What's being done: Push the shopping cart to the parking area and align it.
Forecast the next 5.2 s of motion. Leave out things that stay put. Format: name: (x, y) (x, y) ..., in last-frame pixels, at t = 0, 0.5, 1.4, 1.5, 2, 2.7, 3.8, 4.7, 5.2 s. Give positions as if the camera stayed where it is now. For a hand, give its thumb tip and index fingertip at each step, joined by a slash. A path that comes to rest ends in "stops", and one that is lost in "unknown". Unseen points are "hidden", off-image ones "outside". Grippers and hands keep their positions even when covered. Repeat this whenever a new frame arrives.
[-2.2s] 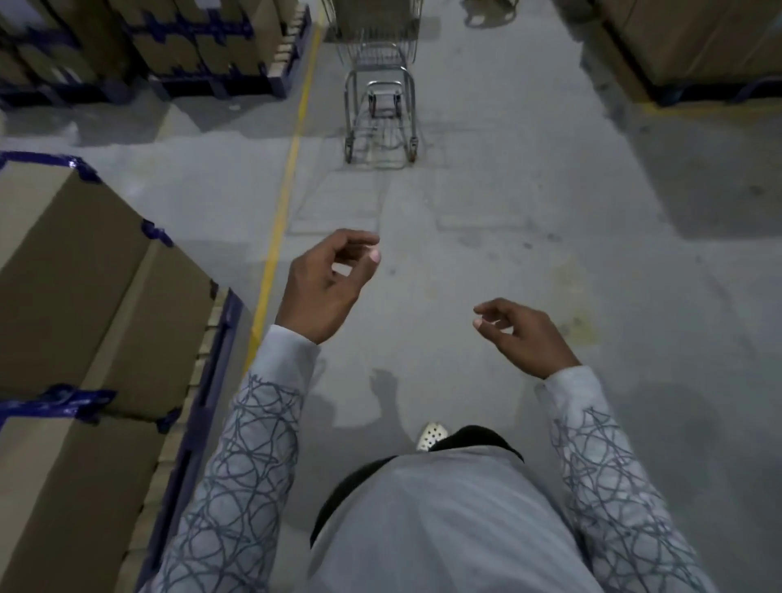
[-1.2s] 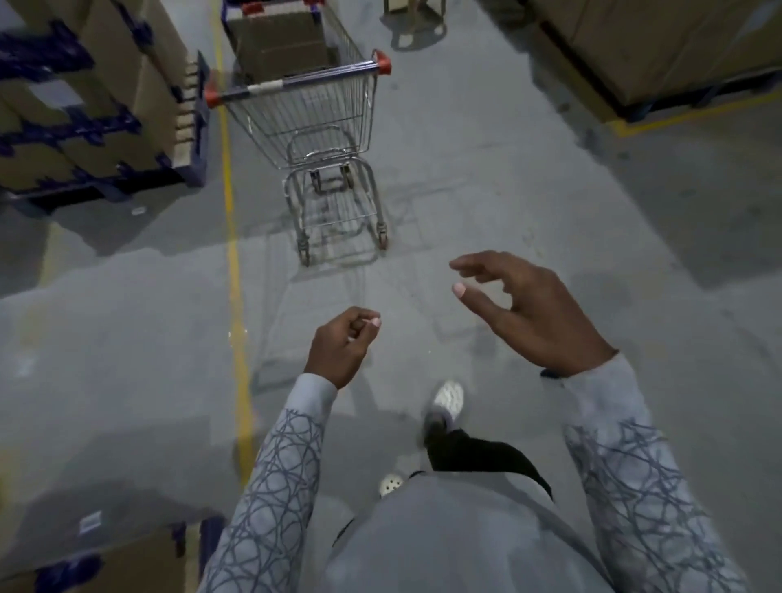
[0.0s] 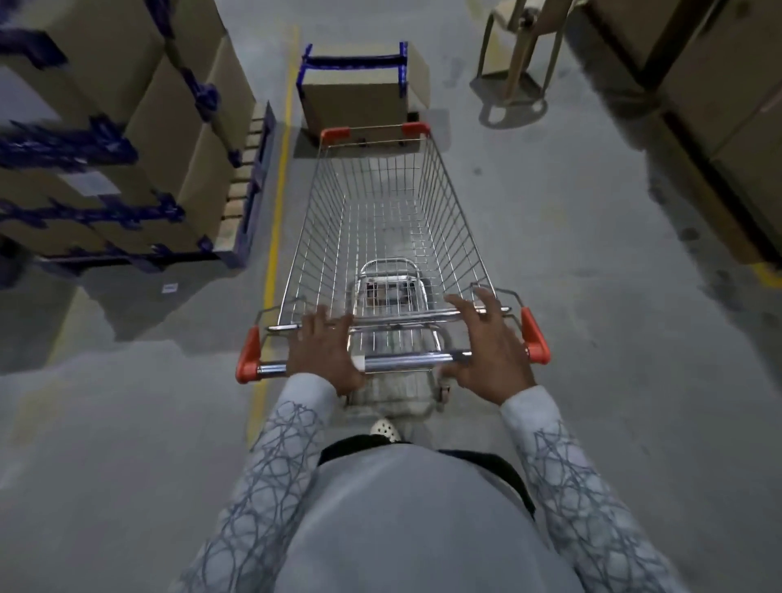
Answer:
wire shopping cart with red corners and white handle label: (386, 254) (386, 211) (545, 148) (570, 143) (687, 152) outside outside outside outside
left hand: (370, 375)/(354, 316) (379, 326)/(371, 278) (449, 210)/(474, 185) (471, 202)/(497, 178) (558, 178)/(600, 163) (693, 175)/(750, 180) outside outside outside
right hand: (441, 372)/(447, 302) (451, 329)/(448, 267) (511, 247)/(539, 210) (532, 242)/(562, 207) (601, 231)/(649, 211) (701, 220)/(767, 229) outside outside outside

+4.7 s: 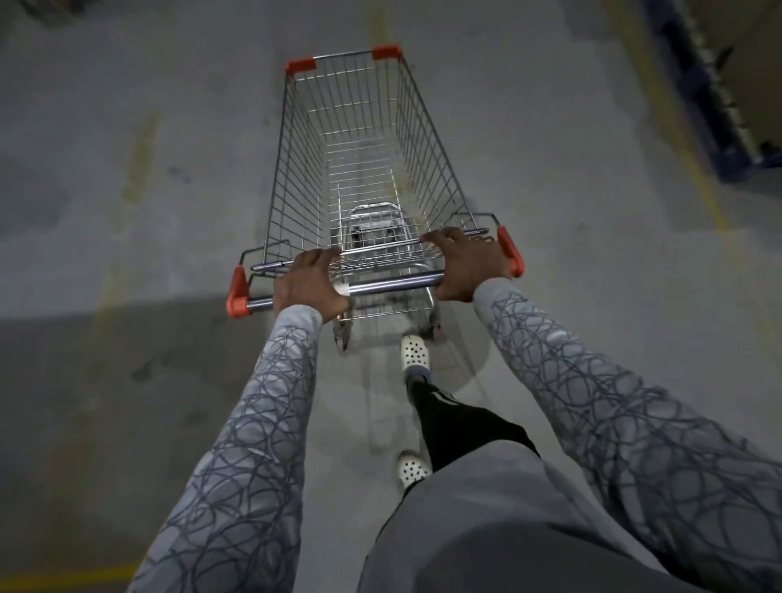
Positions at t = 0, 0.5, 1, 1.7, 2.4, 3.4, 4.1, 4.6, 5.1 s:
wire shopping cart with red corners and white handle label: (364, 190) (351, 68) outside outside outside outside outside outside outside
left hand: (349, 298)/(339, 248) (332, 158)/(327, 125) (318, 54)/(318, 24) outside outside outside outside outside outside
right hand: (432, 294)/(421, 238) (403, 156)/(399, 112) (381, 54)/(380, 20) outside outside outside outside outside outside

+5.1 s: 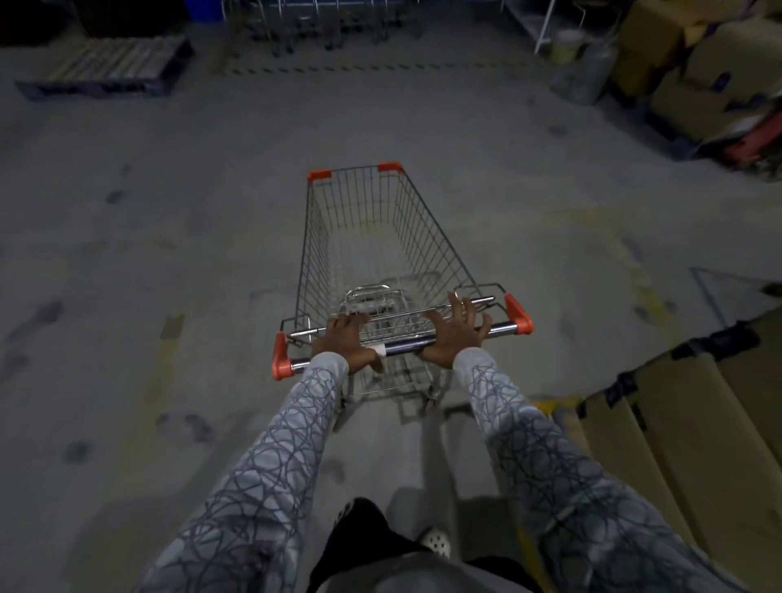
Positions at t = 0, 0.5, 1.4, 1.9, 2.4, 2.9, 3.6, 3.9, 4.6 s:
wire shopping cart with red corners and white handle label: (373, 271) (420, 158) (465, 46) (472, 11) outside outside outside outside outside
left hand: (382, 370)/(369, 317) (436, 218)/(421, 191) (457, 88)/(449, 76) (464, 45)/(457, 37) (483, 17)/(477, 10) outside outside outside outside
right hand: (416, 352)/(426, 314) (458, 213)/(463, 198) (480, 93)/(480, 81) (482, 53)/(481, 38) (499, 23)/(497, 12) (517, 2)/outside outside outside outside

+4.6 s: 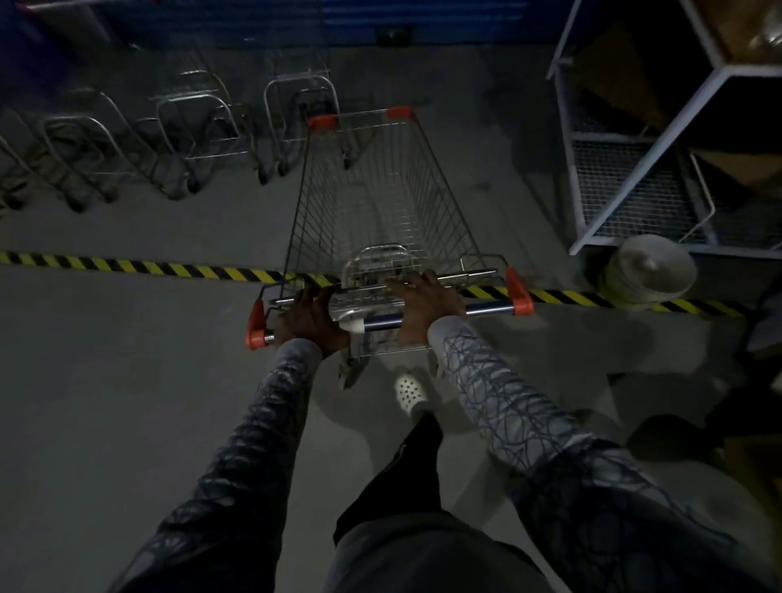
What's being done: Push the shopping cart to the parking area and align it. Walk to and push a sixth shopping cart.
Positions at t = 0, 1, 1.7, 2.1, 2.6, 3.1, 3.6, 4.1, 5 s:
wire shopping cart with red corners and white handle label: (375, 235) (458, 17) outside outside outside outside outside hidden hidden
left hand: (350, 331)/(337, 289) (437, 89)/(430, 89) outside/(398, 14) outside (425, 14)/(402, 0) (394, 108)/(360, 109) (350, 204)/(321, 232) (313, 314)/(308, 363) (110, 275)/(109, 320)
right hand: (405, 336)/(388, 276) (473, 101)/(469, 60) (432, 20)/outside (445, 5)/outside (444, 20)/(445, 19) (411, 99)/(406, 103) (336, 164)/(330, 169) (245, 274)/(235, 284) (119, 288)/(112, 303)

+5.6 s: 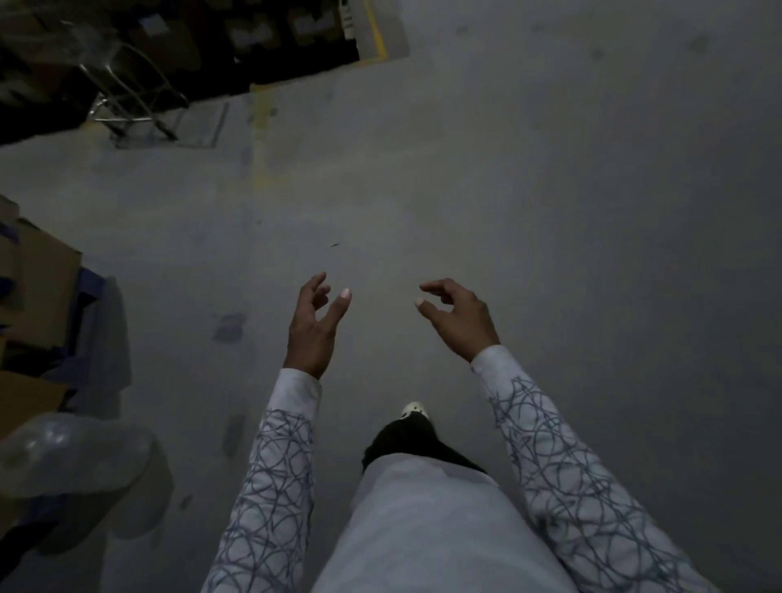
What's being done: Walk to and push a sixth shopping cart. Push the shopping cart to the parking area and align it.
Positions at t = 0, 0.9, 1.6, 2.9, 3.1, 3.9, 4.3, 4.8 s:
wire shopping cart with red corners and plain chrome handle: (104, 73) (104, 73) (104, 73) (104, 73) (104, 73) (104, 73) outside (59, 24)
left hand: (349, 291)/(328, 274) (323, 75)/(310, 86) (243, 26)/(232, 33) outside outside outside outside outside
right hand: (418, 303)/(420, 290) (362, 100)/(362, 97) (287, 67)/(288, 71) outside outside outside outside outside

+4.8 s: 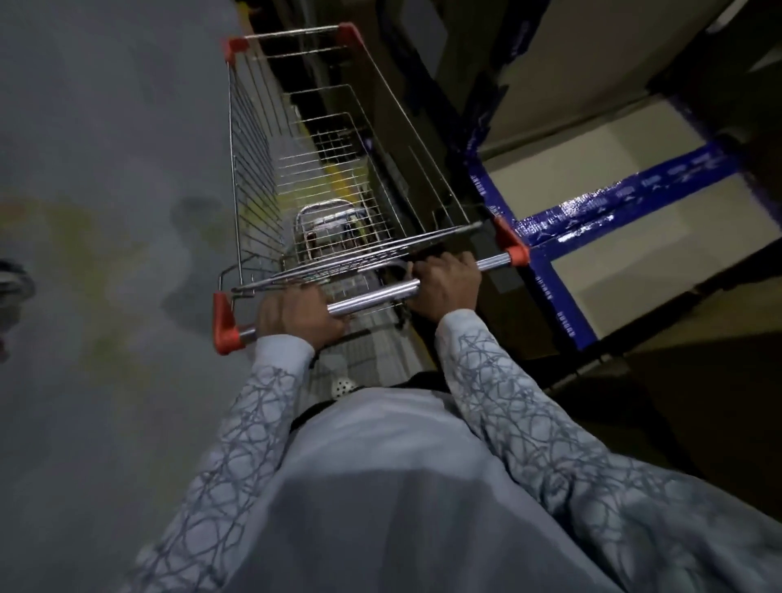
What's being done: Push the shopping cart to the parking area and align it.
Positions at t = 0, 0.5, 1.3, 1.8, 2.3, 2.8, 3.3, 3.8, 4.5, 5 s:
wire shopping cart with red corners and plain chrome handle: (332, 190) (348, 177) (296, 303) (113, 526) outside outside outside hidden hidden hidden
left hand: (339, 319)/(319, 313) (347, 295)/(327, 299) (321, 441)/(302, 454) outside outside outside outside unknown
right hand: (411, 298)/(424, 297) (404, 275)/(428, 266) (382, 380)/(397, 370) (277, 488)/(285, 462) outside outside outside unknown

